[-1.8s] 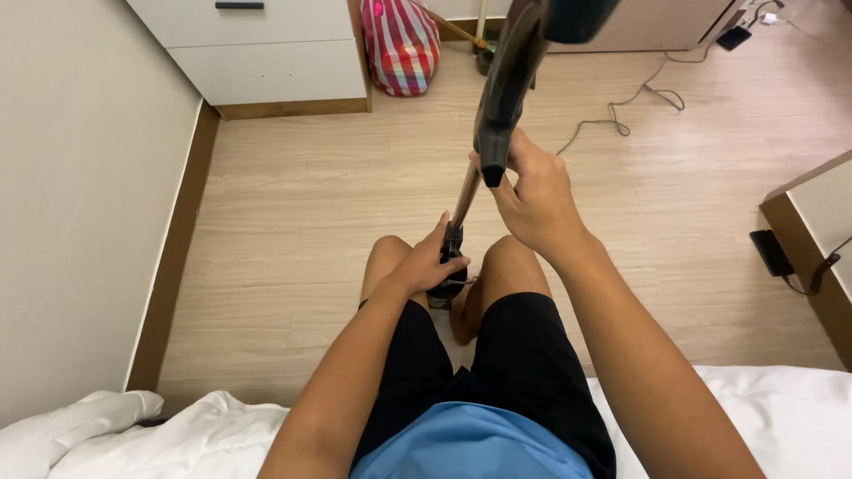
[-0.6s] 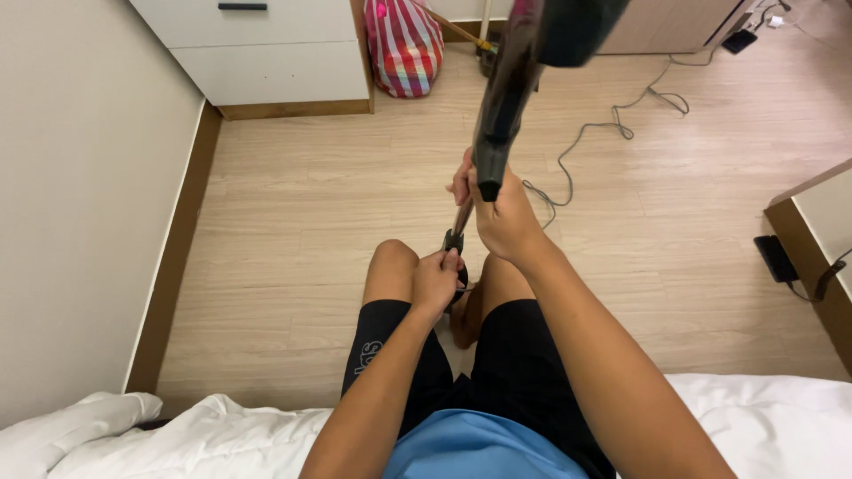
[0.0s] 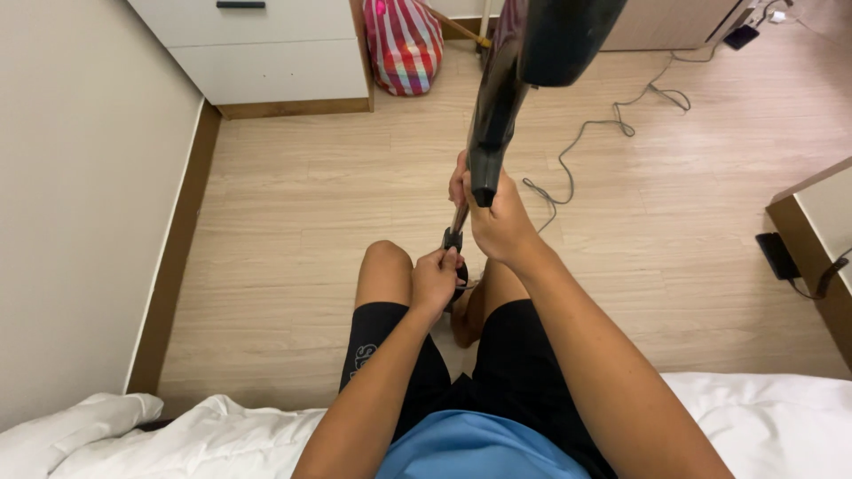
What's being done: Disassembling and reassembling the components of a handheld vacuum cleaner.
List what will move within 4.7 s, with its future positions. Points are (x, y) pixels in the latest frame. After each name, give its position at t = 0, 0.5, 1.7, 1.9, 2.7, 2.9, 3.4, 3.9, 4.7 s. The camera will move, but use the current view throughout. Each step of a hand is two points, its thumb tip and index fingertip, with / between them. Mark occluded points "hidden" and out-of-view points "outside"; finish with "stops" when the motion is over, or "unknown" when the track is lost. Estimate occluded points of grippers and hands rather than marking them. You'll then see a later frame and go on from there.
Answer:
black stick vacuum cleaner: (461, 216) (459, 209) (455, 205) (459, 199) (465, 203) (469, 205) (466, 194) (465, 198) (468, 210)
left hand: (455, 249)/(462, 261) (454, 245)/(460, 260) (452, 247)/(456, 262) (453, 255)/(457, 259) (457, 257)/(461, 261) (460, 257)/(464, 261) (460, 250)/(466, 257) (460, 236)/(466, 257) (440, 230)/(436, 223)
right hand: (459, 176)/(466, 190) (462, 178)/(502, 101) (476, 181)/(447, 144) (472, 182)/(451, 140) (487, 204)/(456, 163) (527, 197)/(483, 157) (524, 129)/(480, 117) (518, 139)/(479, 132) (524, 128)/(485, 126)

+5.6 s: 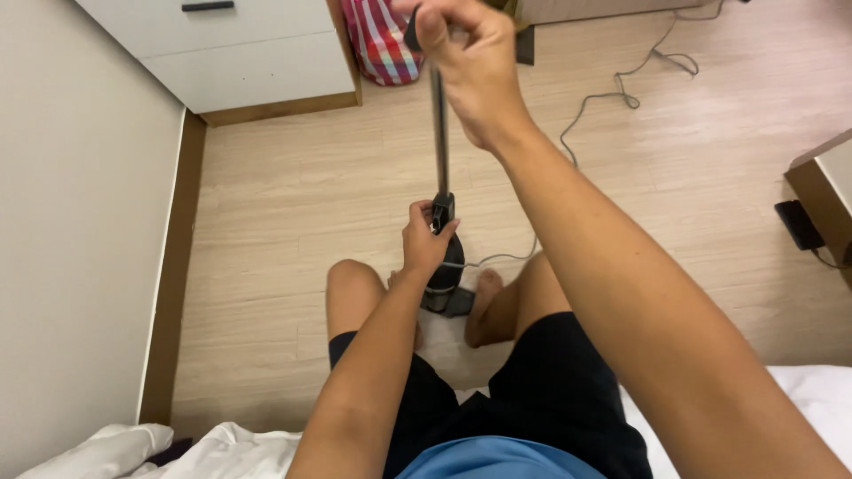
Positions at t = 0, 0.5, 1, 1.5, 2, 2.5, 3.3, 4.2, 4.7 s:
black stick vacuum cleaner: (442, 166) (451, 167) (449, 169) (454, 174) (454, 173) (459, 170) stops
left hand: (458, 221)/(431, 205) (461, 220)/(441, 206) (453, 212)/(437, 202) (443, 209)/(446, 211) (443, 211)/(446, 210) (423, 210)/(442, 199) (443, 214)/(438, 197) stops
right hand: (425, 29)/(397, 27) outside (405, 25)/(416, 11) (408, 65)/(422, 45) (416, 70)/(419, 27) (437, 57)/(443, 44) (435, 69)/(433, 55) (431, 15)/outside (461, 6)/(464, 23)

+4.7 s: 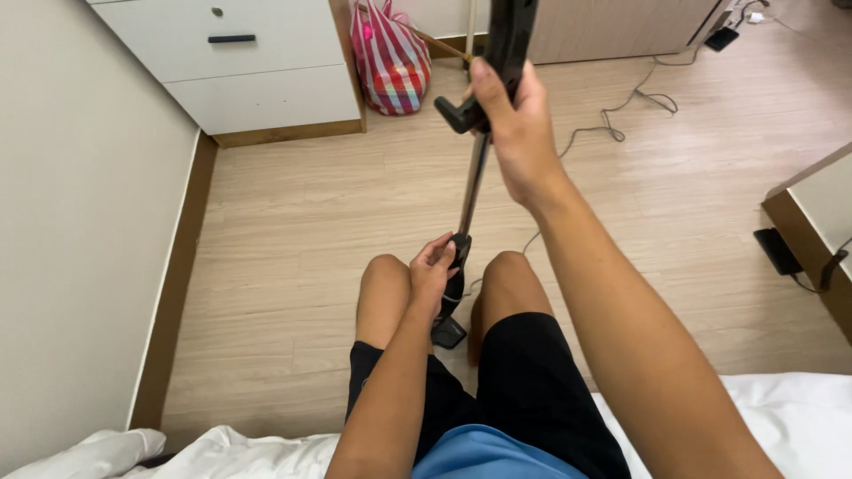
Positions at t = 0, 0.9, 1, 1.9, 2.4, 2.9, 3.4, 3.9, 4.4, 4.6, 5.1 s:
left hand: (453, 243)/(453, 234) (462, 246)/(459, 242) (462, 245)/(460, 241) (455, 243)/(459, 234) (455, 244)/(458, 235) (454, 249)/(458, 234) (455, 247)/(456, 235) (457, 250)/(457, 238) (450, 253)/(458, 262) stops
right hand: (480, 67)/(480, 80) (436, 104)/(472, 69) (436, 105)/(474, 70) (485, 65)/(494, 70) (495, 51)/(496, 62) (496, 51)/(498, 65) (481, 58)/(486, 67) (476, 79)/(485, 74) (481, 74)/(486, 75) (479, 72)/(487, 75) (460, 105)/(488, 73)

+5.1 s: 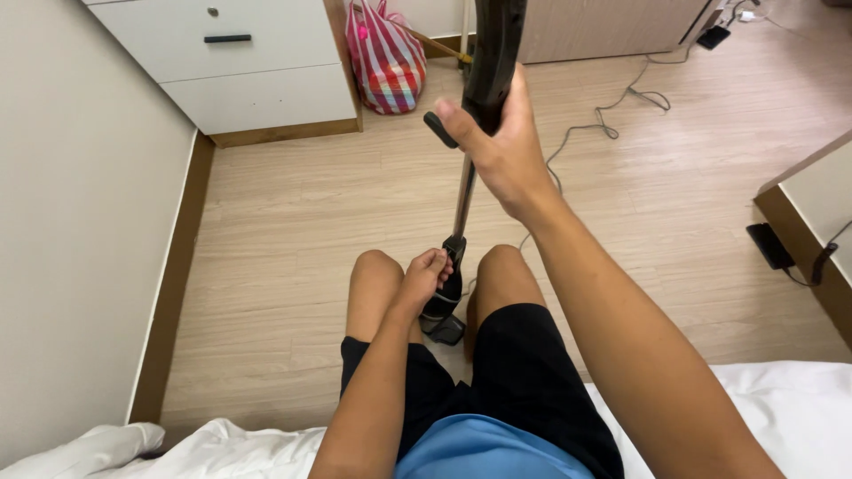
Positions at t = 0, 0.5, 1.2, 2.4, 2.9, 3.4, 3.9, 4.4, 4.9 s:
black stick vacuum cleaner: (463, 208) (461, 207) (448, 240) (454, 222) (449, 227) (453, 220) (452, 205) stops
right hand: (443, 105)/(473, 74) (433, 105)/(463, 82) (406, 103)/(495, 65) (423, 137)/(499, 59) (416, 144)/(493, 56) (432, 136)/(498, 60) (452, 123)/(516, 43) (443, 147)/(441, 92) (432, 125)/(408, 114)

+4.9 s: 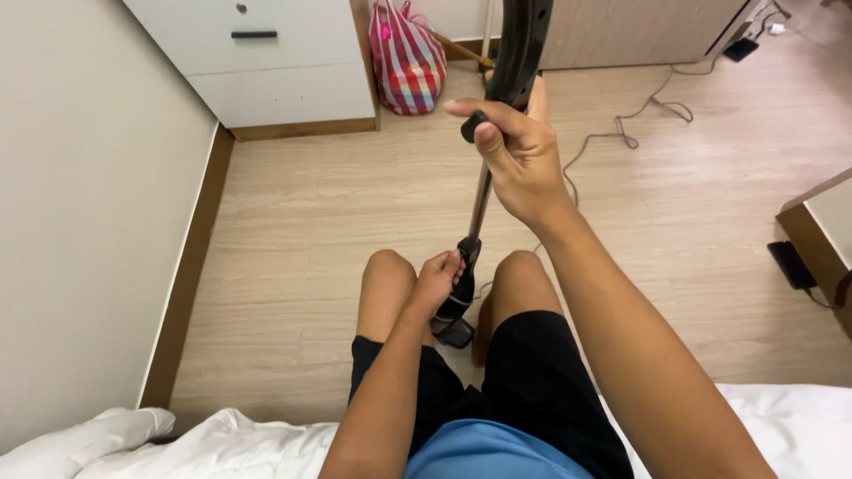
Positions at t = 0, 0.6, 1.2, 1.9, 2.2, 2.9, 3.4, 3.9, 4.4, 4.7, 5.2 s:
black stick vacuum cleaner: (479, 209) (480, 213) (476, 214) (475, 213) (477, 213) (482, 209) (472, 225) (483, 208) stops
left hand: (458, 250)/(465, 268) (460, 252)/(467, 270) (460, 248)/(464, 268) (461, 249)/(465, 268) (462, 249)/(466, 267) (463, 250)/(469, 267) (460, 250)/(464, 269) (458, 248)/(466, 265) (457, 251)/(469, 262) (456, 250)/(469, 262) (454, 247)/(464, 244)
right hand: (473, 129)/(447, 116) (483, 126)/(456, 123) (463, 134)/(438, 137) (471, 105)/(436, 119) (468, 102)/(445, 123) (486, 113)/(452, 99) (448, 147)/(424, 117) (478, 108)/(468, 78) (489, 100)/(479, 70) (493, 96)/(482, 71) (487, 104)/(483, 68)

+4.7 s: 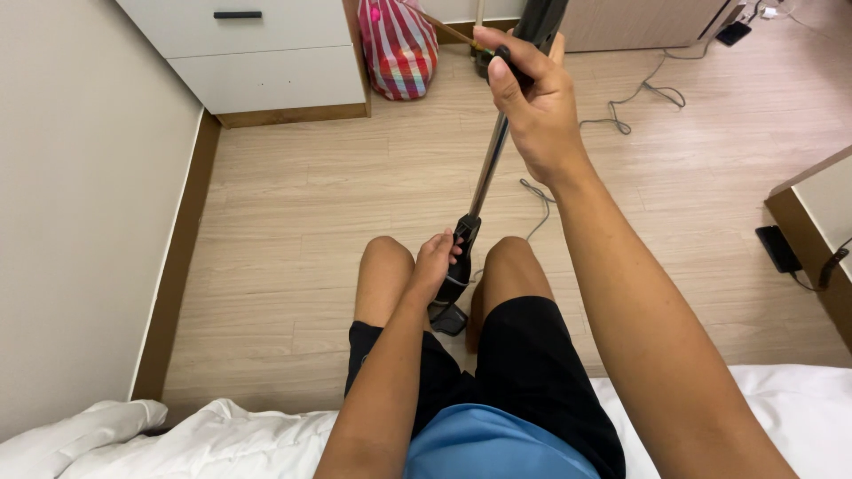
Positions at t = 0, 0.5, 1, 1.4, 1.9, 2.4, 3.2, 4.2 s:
left hand: (450, 229)/(462, 242) (448, 227)/(457, 224) stops
right hand: (487, 63)/(476, 37) (481, 72)/(476, 34) (495, 61)/(495, 20) (472, 69)/(469, 36) (487, 68)/(481, 38) (483, 71)/(477, 40) (474, 79)/(467, 51) (475, 76)/(466, 51)

